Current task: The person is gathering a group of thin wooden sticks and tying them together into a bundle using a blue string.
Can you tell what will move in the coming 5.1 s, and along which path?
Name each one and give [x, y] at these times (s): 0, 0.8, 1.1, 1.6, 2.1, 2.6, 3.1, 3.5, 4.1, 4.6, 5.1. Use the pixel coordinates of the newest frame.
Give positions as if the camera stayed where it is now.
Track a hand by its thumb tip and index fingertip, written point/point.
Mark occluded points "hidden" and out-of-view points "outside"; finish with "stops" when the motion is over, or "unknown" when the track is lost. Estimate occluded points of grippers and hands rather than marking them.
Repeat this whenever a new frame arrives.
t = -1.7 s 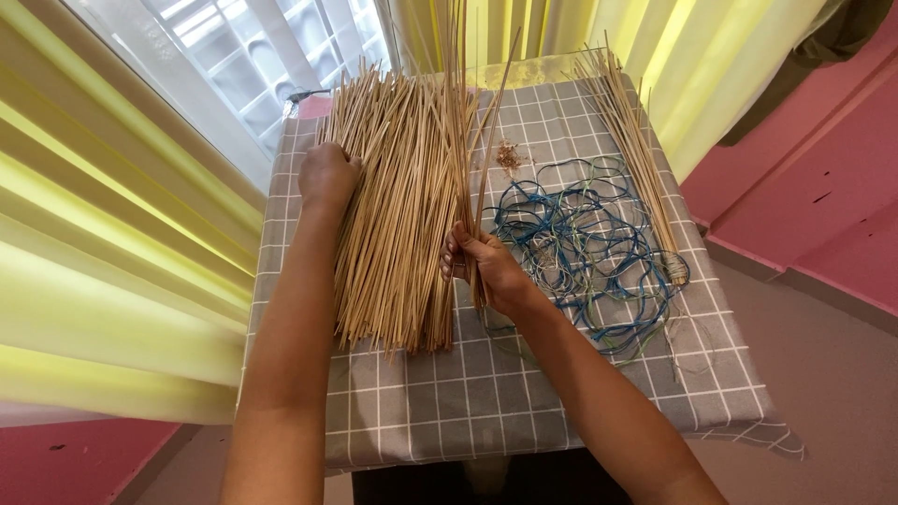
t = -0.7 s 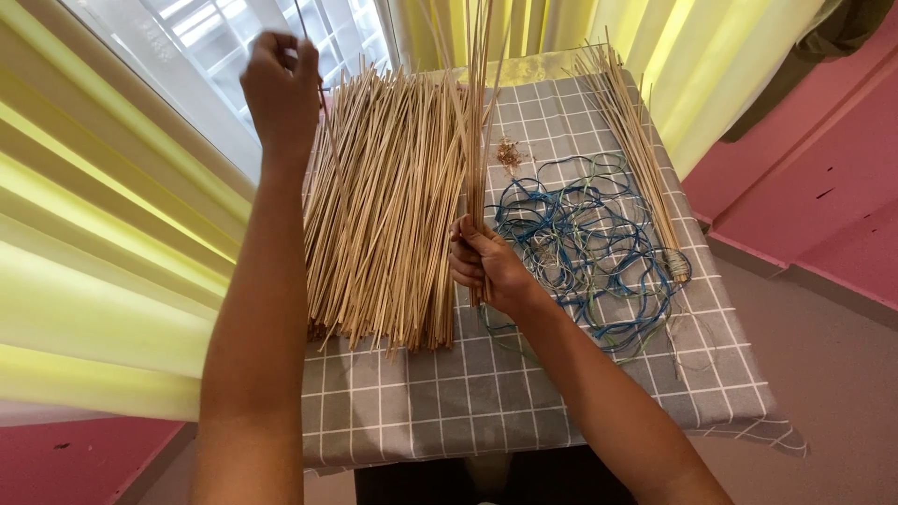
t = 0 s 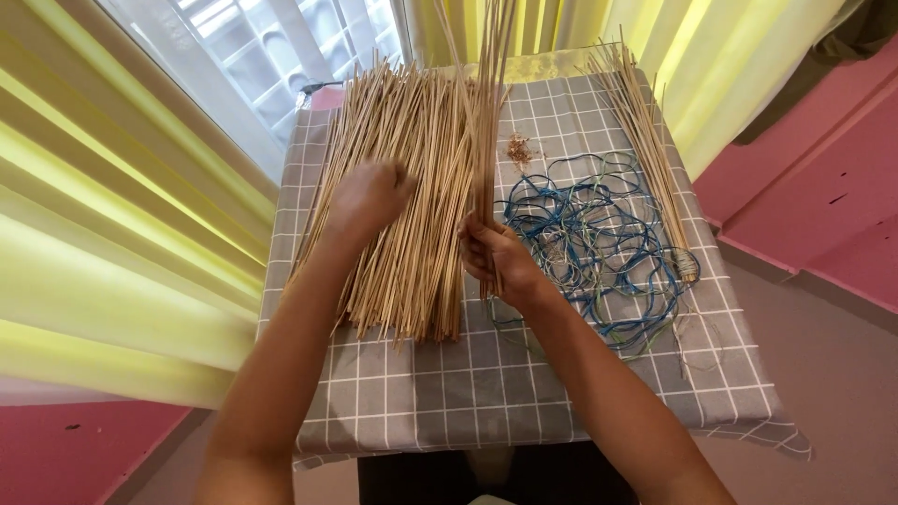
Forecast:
bunch of thin wooden sticks: [485, 168] [485, 168] [464, 173] [478, 167] [472, 168] [475, 166] [484, 164] [480, 165] [465, 173] [482, 165] [480, 159]
left hand: [417, 183]/[404, 193] [406, 231]/[408, 245] [454, 258]/[449, 260] [392, 140]/[388, 143] [393, 134]/[379, 133] [358, 102]/[355, 101] [431, 88]/[427, 89] [422, 86]/[429, 99] [397, 133]/[391, 133] [391, 77]/[390, 82] [440, 71]/[444, 74]
right hand: [470, 217]/[459, 230] [477, 211]/[459, 226] [455, 226]/[444, 242] [467, 214]/[460, 232] [476, 209]/[456, 227] [470, 213]/[462, 233] [470, 219]/[449, 219] [468, 219]/[462, 236] [496, 201]/[451, 226] [482, 206]/[471, 228] [484, 210]/[448, 221]

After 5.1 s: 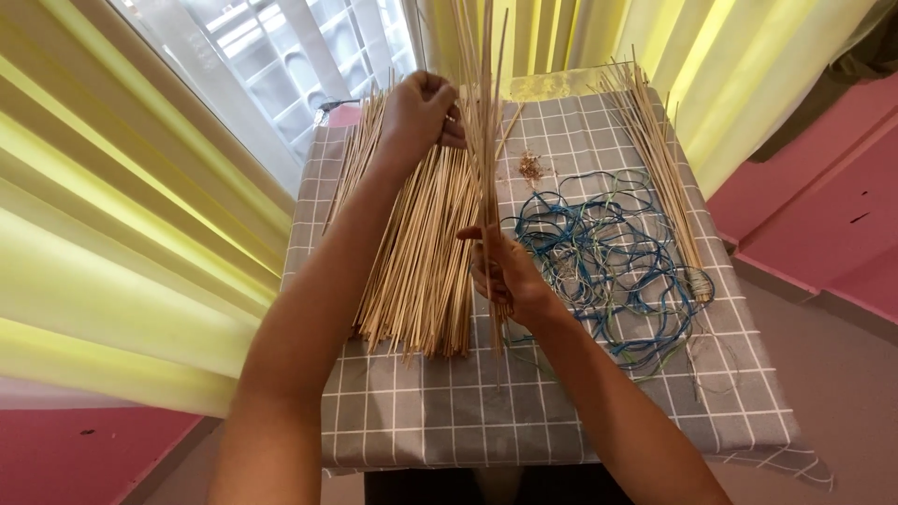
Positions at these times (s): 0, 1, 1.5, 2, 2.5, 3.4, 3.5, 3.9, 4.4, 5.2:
bunch of thin wooden sticks: [488, 180] [496, 188] [497, 185] [508, 179] [517, 173] [496, 187] [493, 187] stops
thin wooden stick: hidden hidden hidden [375, 114] [408, 149] hidden hidden hidden hidden hidden
left hand: [450, 94]/[454, 97] [418, 152]/[407, 146] [416, 144]/[406, 148] [377, 69]/[378, 70] [376, 9]/[373, 13] [361, 100]/[365, 106] [350, 135]/[348, 138] [356, 134]/[351, 138] [364, 136]/[359, 139] [359, 119]/[357, 124]
right hand: [491, 230]/[456, 240] [488, 225]/[480, 252] [488, 224]/[480, 252] [495, 223]/[488, 246] [490, 230]/[480, 243] [473, 241]/[476, 258] [471, 234]/[466, 256] stops

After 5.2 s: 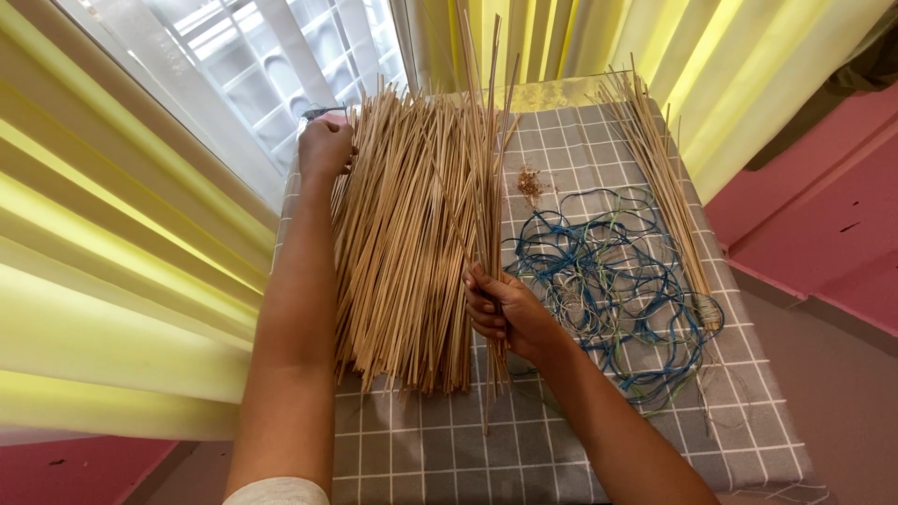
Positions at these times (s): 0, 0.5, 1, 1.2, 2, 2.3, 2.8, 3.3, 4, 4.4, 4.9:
bunch of thin wooden sticks: [491, 213] [491, 213] [513, 200] [496, 210] [500, 217] [499, 217] [502, 217] [502, 219] [502, 214] [511, 211] [511, 210]
left hand: [349, 131]/[345, 136] [337, 107]/[337, 110] [383, 58]/[381, 63] [449, 126]/[449, 122] [326, 299]/[319, 301] [339, 308]/[331, 306] [362, 299]/[347, 306] [364, 317]/[350, 320] [285, 316]/[276, 322] [419, 295]/[423, 292] [400, 263]/[383, 259]
right hand: [478, 264]/[472, 287] [475, 269]/[472, 289] [492, 259]/[480, 277] [482, 268]/[453, 277] [479, 264]/[476, 288] [483, 265]/[478, 285] [486, 263]/[480, 283] [485, 264]/[478, 283] [485, 264]/[479, 283] [491, 259]/[463, 269] [483, 257]/[474, 275]

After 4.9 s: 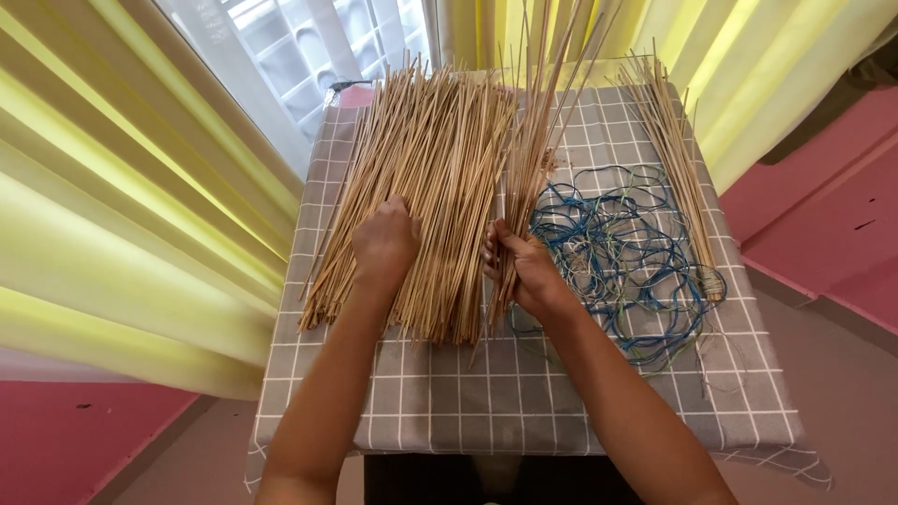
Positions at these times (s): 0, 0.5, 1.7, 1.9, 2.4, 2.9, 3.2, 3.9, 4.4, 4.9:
bunch of thin wooden sticks: [526, 175] [528, 174] [497, 179] [500, 181] [522, 174] [520, 172] [522, 171] [497, 178] [506, 183] [525, 176]
left hand: [418, 226]/[402, 221] [416, 222]/[399, 223] [468, 189]/[470, 186] [456, 191]/[466, 194] [466, 252]/[447, 241] [443, 246]/[433, 246] [447, 225]/[438, 223] [448, 225]/[438, 222] [439, 238]/[430, 243] [430, 200]/[430, 197]
right hand: [497, 219]/[487, 237] [500, 217]/[488, 236] [479, 225]/[472, 243] [485, 228]/[481, 243] [503, 217]/[494, 233] [502, 220]/[492, 232] [504, 220]/[493, 232] [489, 228]/[478, 240] [492, 226]/[483, 240] [504, 218]/[490, 229]

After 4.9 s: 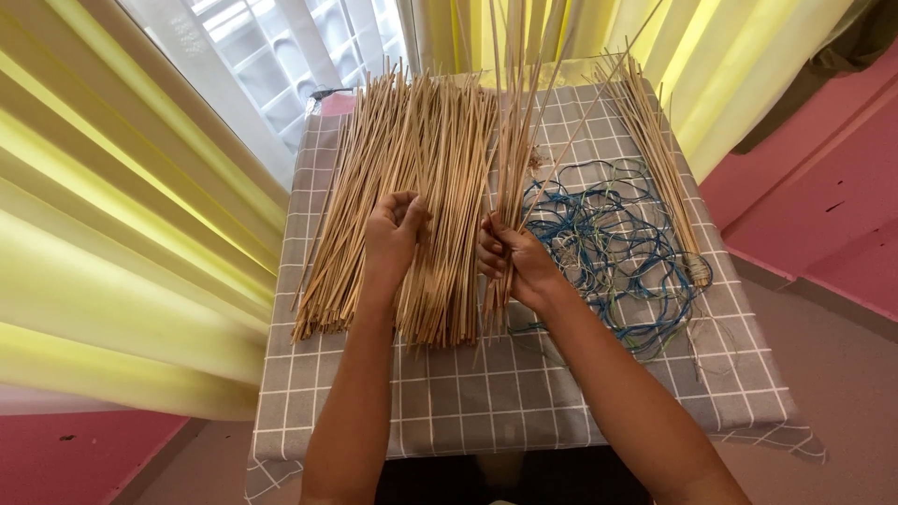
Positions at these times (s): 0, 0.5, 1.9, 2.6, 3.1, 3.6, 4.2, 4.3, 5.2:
bunch of thin wooden sticks: [512, 171] [500, 173] [483, 181] [524, 168] [493, 173] [496, 176] [511, 166] [513, 167] [494, 174]
left hand: [419, 199]/[420, 197] [455, 211]/[452, 194] [474, 217]/[462, 203] [443, 255]/[436, 262] [440, 210]/[442, 212] [434, 272]/[408, 274] [397, 211]/[397, 217] [423, 206]/[419, 209] [427, 245]/[418, 245]
right hand: [494, 215]/[481, 226] [482, 220]/[472, 234] [463, 235]/[470, 251] [500, 208]/[488, 214] [486, 216]/[466, 227] [479, 219]/[477, 236] [490, 213]/[481, 228] [490, 215]/[481, 230] [479, 218]/[472, 233]

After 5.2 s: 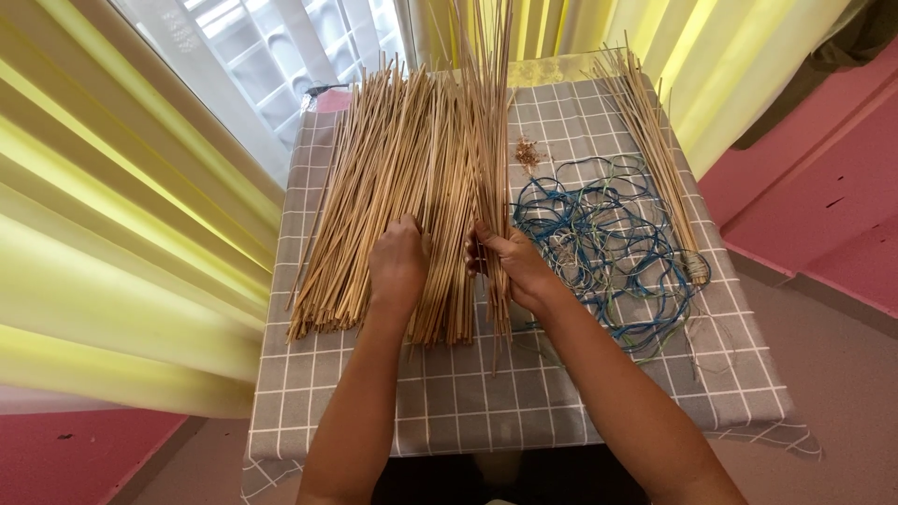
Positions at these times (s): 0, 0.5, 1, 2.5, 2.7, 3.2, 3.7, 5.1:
bunch of thin wooden sticks: [491, 171] [502, 167] [474, 174] [473, 181] [478, 180] [481, 180] [487, 179] [461, 187]
left hand: [424, 242]/[415, 243] [411, 223]/[407, 226] [444, 205]/[447, 208] [427, 237]/[419, 238] [421, 261]/[406, 255] [425, 260]/[406, 254] [409, 238]/[401, 238] [424, 244]/[414, 246]
right hand: [476, 216]/[469, 231] [489, 213]/[473, 222] [462, 230]/[463, 246] [467, 225]/[465, 239] [468, 227]/[467, 243] [471, 223]/[471, 238] [474, 222]/[473, 235] [462, 243]/[456, 255]

